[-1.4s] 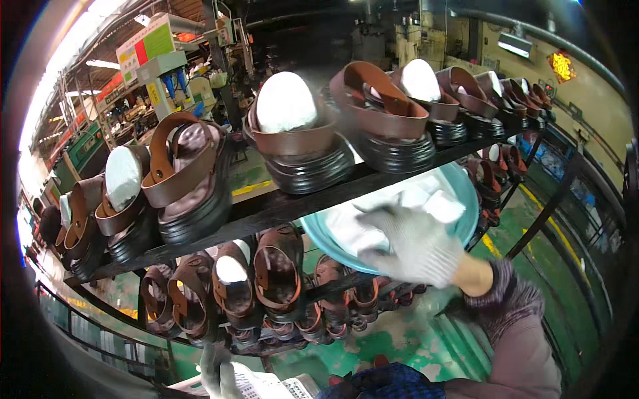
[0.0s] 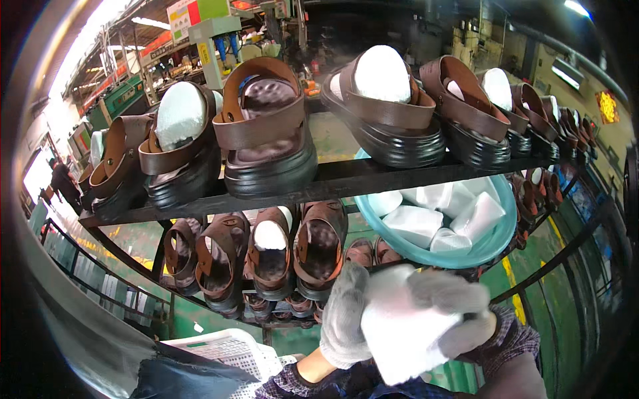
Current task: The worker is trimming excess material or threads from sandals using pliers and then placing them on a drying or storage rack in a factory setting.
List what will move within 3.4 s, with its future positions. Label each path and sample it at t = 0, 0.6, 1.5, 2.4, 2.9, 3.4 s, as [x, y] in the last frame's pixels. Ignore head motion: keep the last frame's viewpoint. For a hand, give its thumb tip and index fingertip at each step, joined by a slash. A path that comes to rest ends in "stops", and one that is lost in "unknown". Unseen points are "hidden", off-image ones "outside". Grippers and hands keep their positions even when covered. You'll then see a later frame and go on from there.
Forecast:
white foam shoe insert: [401, 324] [333, 330] [170, 283] [184, 238] stops
left hand: [381, 310]/[355, 283] [320, 337]/[328, 337] [208, 301]/[182, 275] [200, 298]/[184, 274] [282, 309]/[275, 286] [325, 358]/[313, 325]
right hand: [432, 341]/[420, 289] [343, 366]/[334, 375] [192, 300]/[179, 269] [248, 256]/[242, 230] [418, 199]/[425, 187] [404, 366]/[379, 324]

